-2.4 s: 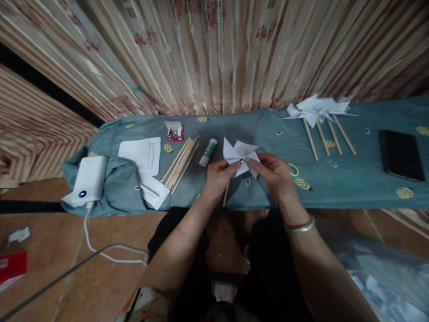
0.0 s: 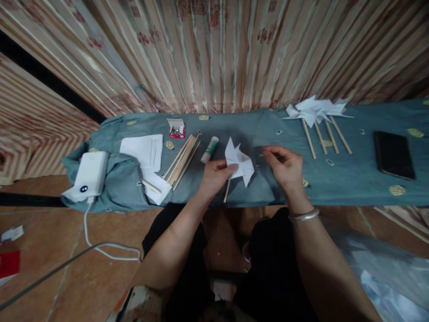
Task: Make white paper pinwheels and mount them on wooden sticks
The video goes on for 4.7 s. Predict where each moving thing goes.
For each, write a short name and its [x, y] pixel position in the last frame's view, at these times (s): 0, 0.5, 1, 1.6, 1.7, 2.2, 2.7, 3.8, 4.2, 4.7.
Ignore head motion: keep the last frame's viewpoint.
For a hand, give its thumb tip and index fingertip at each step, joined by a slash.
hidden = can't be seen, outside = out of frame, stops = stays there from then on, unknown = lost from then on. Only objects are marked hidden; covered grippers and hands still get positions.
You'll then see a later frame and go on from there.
white paper pinwheel: [239, 162] [247, 164] [242, 163] [239, 161] [239, 161] [239, 162] [239, 161] [227, 154] stops
left hand: [239, 166]/[238, 167] [241, 171]/[242, 176] [241, 169]/[241, 172] [241, 166]/[242, 169] [241, 166]/[242, 167] [243, 166]/[242, 166] [246, 166]/[243, 165] [227, 158]/[224, 156] stops
right hand: [263, 152]/[262, 152] [252, 153]/[254, 151] [249, 160]/[255, 153] [243, 162]/[254, 154] [243, 161]/[253, 154] [244, 161]/[253, 154] [244, 161]/[252, 154] [278, 158]/[276, 158] [263, 163]/[256, 162] [257, 165]/[253, 164]

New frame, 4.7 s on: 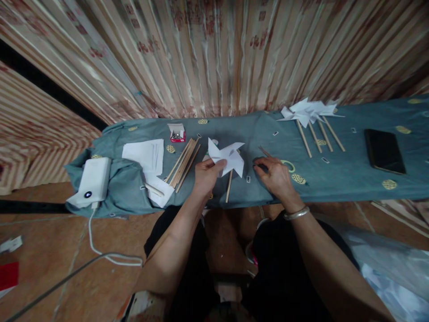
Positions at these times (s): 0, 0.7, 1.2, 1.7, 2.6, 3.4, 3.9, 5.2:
white paper pinwheel: [227, 157] [226, 156] [227, 157] [230, 158] [237, 162] [238, 163] [238, 162] [242, 165]
left hand: [228, 161]/[226, 160] [228, 160]/[227, 160] [228, 160]/[227, 159] [230, 161]/[231, 160] [241, 167]/[239, 172] [242, 168]/[238, 176] [245, 167]/[238, 177] [242, 166]/[241, 173]
right hand: [256, 166]/[252, 164] [254, 170]/[248, 169] [262, 171]/[255, 171] [256, 171]/[253, 172] [243, 169]/[244, 167] [243, 169]/[243, 169] [243, 169]/[245, 168] [242, 166]/[251, 149]

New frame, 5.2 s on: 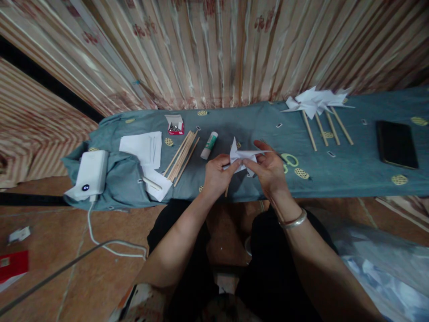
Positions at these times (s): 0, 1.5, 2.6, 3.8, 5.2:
white paper pinwheel: [242, 158] [245, 158] [276, 165] [293, 184] [294, 171]
wooden stick: [227, 191] [227, 191] [229, 169] [267, 173] [273, 169]
left hand: [242, 160]/[240, 167] [236, 160]/[240, 162] [231, 162]/[234, 152] [261, 184]/[261, 185] [268, 182]/[263, 188]
right hand: [242, 159]/[251, 142] [239, 156]/[248, 147] [279, 160]/[283, 150] [291, 184]/[325, 155] [290, 174]/[304, 154]

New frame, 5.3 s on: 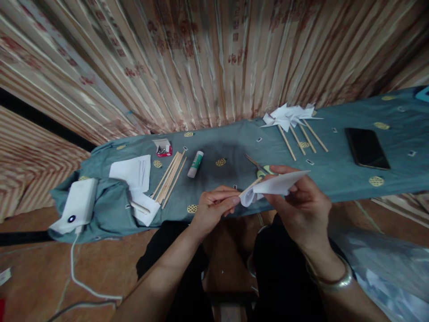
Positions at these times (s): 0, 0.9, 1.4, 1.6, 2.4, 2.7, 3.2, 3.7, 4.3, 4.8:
white paper pinwheel: [265, 187] [235, 185] [220, 201] [221, 204] [219, 203] [218, 202] [220, 158] [235, 156] [210, 140] [218, 138]
wooden stick: [251, 185] [230, 227] [220, 247] [220, 248] [223, 246] [221, 246] [221, 210] [230, 192] [218, 179] [218, 178]
metal thumbtack: hidden hidden hidden hidden hidden [218, 202] [220, 158] [235, 156] [210, 140] [218, 138]
left hand: [245, 199]/[243, 206] [228, 203]/[229, 199] [225, 225]/[224, 221] [225, 228]/[225, 223] [224, 226]/[226, 220] [224, 227]/[225, 220] [227, 193]/[224, 182] [235, 182]/[231, 174] [219, 168]/[217, 163] [222, 174]/[218, 170]
right hand: [262, 189]/[271, 170] [232, 184]/[237, 177] [219, 203]/[221, 193] [222, 204]/[223, 193] [220, 205]/[223, 194] [216, 188]/[222, 186] [246, 159]/[235, 164] [251, 153]/[242, 156] [209, 191]/[213, 196] [236, 159]/[232, 165]

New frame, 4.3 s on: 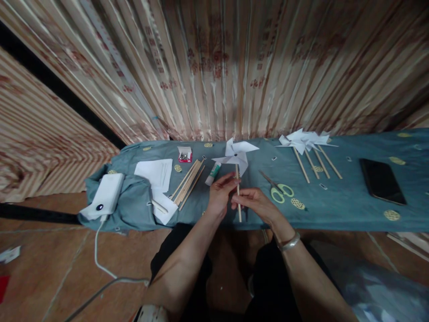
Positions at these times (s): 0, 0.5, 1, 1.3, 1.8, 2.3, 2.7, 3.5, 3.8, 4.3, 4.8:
white paper pinwheel: [236, 154] [242, 154] [265, 177] [266, 174] [265, 171] [263, 172] [259, 170] [252, 165] [263, 174] [265, 178] [265, 177]
wooden stick: [238, 190] [238, 188] [242, 204] [243, 203] [243, 203] [242, 202] [241, 200] [238, 198] [242, 205] stops
metal thumbtack: [236, 154] [242, 154] [265, 177] [266, 174] [264, 171] [263, 172] [259, 170] [252, 164] [263, 174] [265, 178] [265, 177]
left hand: [242, 180]/[237, 175] [243, 185]/[238, 182] [249, 203]/[246, 200] [250, 202]/[247, 198] [251, 201]/[248, 197] [248, 200]/[246, 197] [245, 198]/[244, 194] [244, 197]/[240, 192] [250, 203]/[246, 198] stops
right hand: [231, 199]/[232, 205] [258, 174]/[251, 178] [289, 172]/[282, 170] [284, 177]/[277, 174] [269, 183]/[267, 179] [284, 173]/[274, 176] [275, 176]/[268, 178] [284, 182]/[274, 190] [292, 176]/[280, 174] [281, 180]/[275, 181] [279, 180]/[273, 180]

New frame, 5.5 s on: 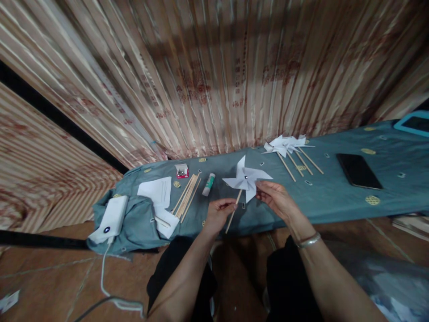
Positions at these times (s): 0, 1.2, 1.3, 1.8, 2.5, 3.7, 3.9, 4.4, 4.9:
white paper pinwheel: [246, 177] [245, 179] [248, 182] [249, 183] [246, 182] [253, 184] [256, 185] [254, 184] [251, 181]
metal thumbtack: [246, 177] [245, 179] [248, 182] [249, 183] [246, 182] [253, 184] [256, 185] [254, 184] [251, 181]
left hand: [240, 205]/[237, 202] [238, 207]/[237, 203] [239, 208]/[238, 205] [241, 210]/[240, 207] [239, 209]/[238, 206] [242, 211]/[244, 209] [243, 213]/[245, 210] [242, 210]/[244, 208] [241, 209]/[243, 206]
right hand: [255, 184]/[255, 185] [263, 179]/[254, 182] [265, 177]/[256, 182] [259, 181]/[256, 182] [256, 183]/[253, 184] [281, 172]/[277, 175] [272, 175]/[267, 178] [265, 180]/[267, 181] [260, 183]/[262, 184]

